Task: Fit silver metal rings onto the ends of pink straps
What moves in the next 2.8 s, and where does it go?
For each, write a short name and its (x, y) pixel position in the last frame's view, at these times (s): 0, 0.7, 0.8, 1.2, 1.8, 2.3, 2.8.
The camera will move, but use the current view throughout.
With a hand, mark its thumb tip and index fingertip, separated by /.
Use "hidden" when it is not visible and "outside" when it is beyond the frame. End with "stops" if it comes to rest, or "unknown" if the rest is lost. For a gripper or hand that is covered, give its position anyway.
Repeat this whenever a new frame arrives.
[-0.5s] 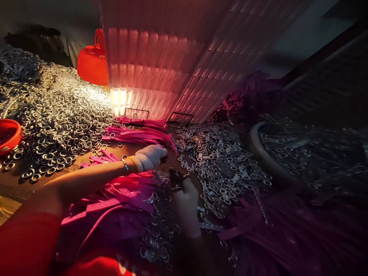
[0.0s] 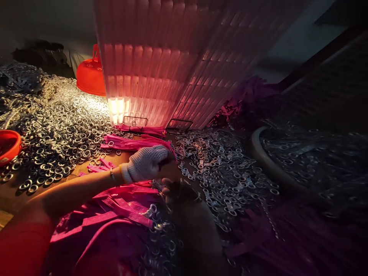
pink strap: (171, 156) (125, 214) (125, 219) (136, 225) (141, 212) (138, 230) (125, 209)
silver metal clasp: (170, 188) (146, 231) (146, 231) (143, 207) (146, 210) (144, 217) (162, 225)
left hand: (168, 166)/(174, 165) (122, 193)/(129, 186) (121, 189)/(128, 184) (136, 208)/(129, 223) (143, 224)/(140, 229) (137, 223)/(137, 234) (113, 194)/(118, 195)
right hand: (167, 195)/(162, 188) (134, 248)/(137, 264) (133, 252)/(135, 267) (157, 230)/(140, 215) (159, 228)/(151, 223) (153, 233)/(150, 229) (177, 196)/(173, 192)

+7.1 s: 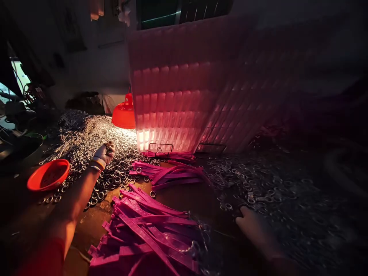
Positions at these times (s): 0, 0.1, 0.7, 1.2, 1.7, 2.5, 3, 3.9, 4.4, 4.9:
handful of silver rings: (110, 146) (112, 153) (149, 196) (143, 188) (162, 194) hidden hidden hidden (173, 188) hidden
pink strap: hidden hidden hidden hidden hidden hidden hidden hidden (204, 172) (197, 184)
left hand: (111, 140)/(113, 141) (114, 148)/(114, 149) (155, 184)/(157, 187) (144, 172)/(149, 175) (171, 194)/(171, 188) (193, 226)/(187, 227) (205, 208)/(200, 209) (207, 198)/(208, 200) (177, 180)/(177, 180) (214, 211)/(221, 204)
right hand: (241, 215)/(234, 217) (241, 215)/(233, 216) (179, 193)/(173, 178) (167, 184)/(165, 178) (180, 193)/(180, 191) (206, 233)/(209, 241) (215, 224)/(211, 222) (209, 208)/(208, 213) (219, 197)/(215, 196) (215, 213)/(211, 221)

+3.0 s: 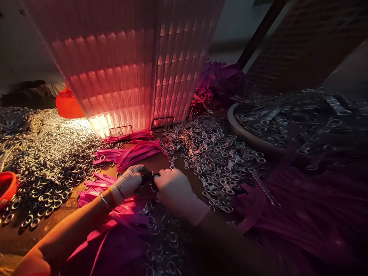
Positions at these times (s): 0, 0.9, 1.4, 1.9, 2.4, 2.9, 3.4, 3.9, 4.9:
handful of silver rings: hidden hidden (130, 169) hidden hidden hidden hidden hidden (125, 198)
pink strap: hidden hidden (157, 147) (143, 158) (134, 179) (134, 179) (135, 178) (132, 180) hidden
left hand: (152, 176)/(149, 178) (154, 167)/(154, 168) (133, 160)/(133, 160) (155, 176)/(161, 168) (133, 185)/(129, 193) (133, 184)/(131, 192) (136, 190)/(134, 197) (138, 193)/(133, 204) (132, 177)/(140, 188)
right hand: (161, 185)/(159, 185) (157, 174)/(158, 178) (169, 163)/(167, 163) (156, 177)/(156, 184) (154, 201)/(147, 202) (149, 198)/(144, 199) (146, 198)/(144, 197) (150, 203)/(144, 195) (179, 164)/(174, 164)

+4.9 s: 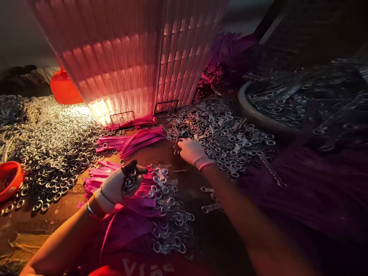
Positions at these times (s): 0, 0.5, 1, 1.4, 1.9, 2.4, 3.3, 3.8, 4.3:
handful of silver rings: (130, 182) (137, 185) (139, 189) (139, 190) (135, 176) hidden hidden hidden hidden
silver metal clasp: (178, 146) (172, 150) (153, 175) (151, 172) (145, 166) (141, 165) (135, 163) (142, 166) (143, 172)
pink strap: hidden hidden hidden hidden hidden (145, 141) (135, 160) (138, 175) (138, 176)
left hand: (136, 163)/(145, 172) (147, 171)/(152, 170) (148, 176)/(149, 180) (151, 176)/(147, 183) (145, 163)/(142, 168) unknown
right hand: (183, 148)/(178, 148) (177, 154)/(167, 147) (157, 178)/(157, 179) (159, 181)/(157, 177) (151, 174)/(150, 174) (155, 139)/(155, 142) (138, 188)/(134, 187) (157, 176)/(149, 175) (154, 178)/(148, 177)

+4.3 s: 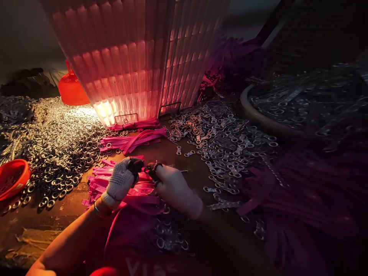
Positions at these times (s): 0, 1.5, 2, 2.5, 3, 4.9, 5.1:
silver metal clasp: (147, 169) (145, 173) (159, 185) hidden hidden hidden hidden
pink strap: (143, 172) (135, 159) (134, 185) hidden hidden hidden hidden
silver metal clasp: (179, 150) (179, 150) (179, 150) (172, 153) (148, 169) hidden (164, 155)
pink strap: hidden hidden hidden hidden hidden (161, 136) (157, 146)
left hand: (141, 164)/(142, 169) (141, 176)/(143, 181) (125, 169)/(129, 170) (143, 172)/(153, 175) (149, 175)/(145, 181) (165, 146)/(167, 148) (158, 153)/(157, 159)
right hand: (158, 176)/(152, 175) (153, 178)/(151, 174) (163, 172)/(165, 170) (174, 155)/(170, 153) (155, 174)/(140, 166) (178, 153)/(172, 149) (171, 159)/(163, 152)

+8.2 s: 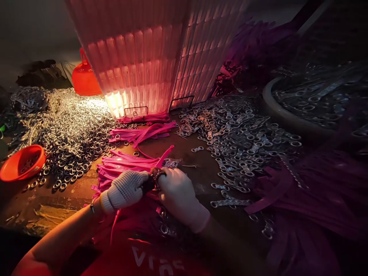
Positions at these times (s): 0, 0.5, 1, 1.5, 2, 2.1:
handful of silver rings: hidden hidden hidden (142, 171) (146, 185) hidden
silver metal clasp: (154, 176) (152, 183) (161, 190) hidden hidden hidden
pink strap: (163, 159) (161, 162) (137, 189) hidden hidden hidden
silver metal clasp: (197, 149) (197, 149) (197, 149) (194, 150) (163, 168) (158, 174)
right hand: (165, 182)/(160, 184) (162, 189)/(160, 187) (171, 190)/(170, 190) (197, 152)/(194, 150) (171, 171)/(163, 160) (166, 179)/(157, 173)

